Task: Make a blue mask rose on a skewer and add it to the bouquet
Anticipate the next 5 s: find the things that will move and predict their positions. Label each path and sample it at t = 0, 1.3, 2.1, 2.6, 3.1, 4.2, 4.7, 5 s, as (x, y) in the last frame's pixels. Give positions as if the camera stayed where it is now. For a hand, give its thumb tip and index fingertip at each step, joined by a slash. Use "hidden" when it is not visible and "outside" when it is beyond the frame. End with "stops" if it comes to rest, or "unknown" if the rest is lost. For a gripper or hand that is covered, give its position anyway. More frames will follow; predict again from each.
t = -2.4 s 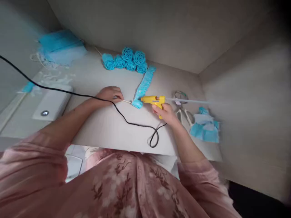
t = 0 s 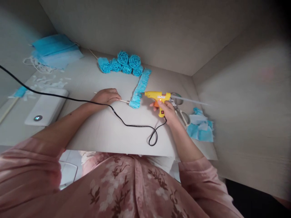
yellow hot glue gun: (159, 97) (153, 102) (152, 102) (152, 102) (153, 102) (161, 98) stops
right hand: (157, 99)/(153, 103) (149, 106)/(149, 113) (148, 106)/(150, 113) (149, 106)/(151, 114) (151, 106)/(154, 114) (160, 99)/(156, 105) stops

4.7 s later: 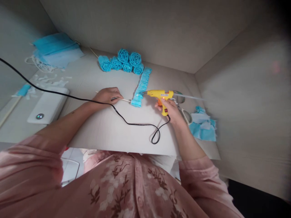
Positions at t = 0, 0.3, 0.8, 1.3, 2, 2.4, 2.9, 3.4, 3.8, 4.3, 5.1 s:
yellow hot glue gun: (162, 96) (162, 96) (158, 99) (154, 101) (154, 101) (153, 101) (157, 101) (156, 103) (164, 98) (162, 96) (161, 96)
right hand: (160, 97)/(157, 102) (160, 98)/(157, 104) (154, 101)/(154, 109) (151, 105)/(152, 112) (150, 105)/(154, 113) (150, 105)/(155, 113) (153, 106)/(158, 113) (152, 107)/(158, 114) (159, 103)/(160, 110) (160, 97)/(157, 103) (159, 97)/(154, 102)

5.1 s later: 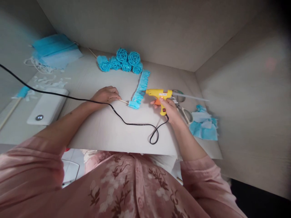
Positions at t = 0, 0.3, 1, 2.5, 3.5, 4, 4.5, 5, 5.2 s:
yellow hot glue gun: (161, 95) (160, 95) (167, 90) (170, 89) (163, 89) (170, 89) (166, 91) (168, 89) (171, 96)
left hand: (119, 97)/(120, 100) (119, 98)/(122, 99) (120, 99)/(122, 97) (191, 154)/(186, 154) (183, 115)/(176, 128) (138, 136)/(135, 140) (115, 108)/(118, 100) (112, 103)/(116, 101) (116, 100)/(117, 102)
right hand: (158, 96)/(154, 101) (156, 97)/(154, 103) (167, 91)/(160, 93) (162, 95)/(165, 82) (157, 96)/(162, 81) (162, 95)/(161, 92) (160, 98)/(159, 93) (162, 95)/(160, 92) (165, 100)/(162, 98)

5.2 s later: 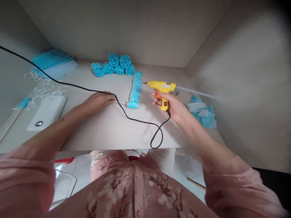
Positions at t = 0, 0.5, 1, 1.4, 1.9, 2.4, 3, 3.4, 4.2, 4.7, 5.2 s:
yellow hot glue gun: (163, 88) (161, 92) (165, 83) (155, 92) (153, 96) (154, 97) (155, 96) (154, 96) (152, 98) (150, 99) (149, 99)
right hand: (157, 94)/(155, 92) (157, 98)/(156, 97) (160, 87)/(159, 87) (150, 98)/(151, 99) (149, 99)/(150, 105) (150, 100)/(150, 108) (151, 99)/(152, 107) (151, 100)/(151, 108) (148, 102)/(149, 109) (146, 102)/(148, 110) (145, 103)/(149, 110)

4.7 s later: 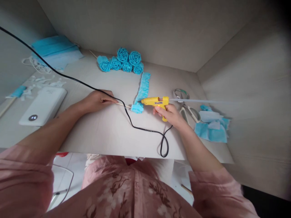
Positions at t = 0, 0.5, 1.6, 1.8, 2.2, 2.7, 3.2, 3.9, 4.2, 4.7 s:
yellow hot glue gun: (158, 103) (157, 103) (161, 102) (162, 102) (162, 103) (160, 105) (170, 97) (168, 96) (168, 92) (156, 86)
right hand: (154, 107)/(154, 114) (153, 107)/(155, 114) (157, 108)/(162, 116) (158, 108)/(163, 116) (159, 108)/(163, 116) (156, 110)/(161, 116) (165, 101)/(163, 108) (165, 96)/(160, 103) (168, 91)/(159, 94) (157, 85)/(148, 88)

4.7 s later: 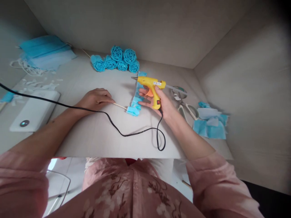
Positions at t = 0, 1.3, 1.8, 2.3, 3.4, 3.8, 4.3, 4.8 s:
yellow hot glue gun: (152, 85) (150, 87) (163, 80) (160, 97) stops
right hand: (152, 84)/(144, 87) (151, 86)/(142, 89) (163, 80)/(154, 84) (158, 99)/(154, 106) stops

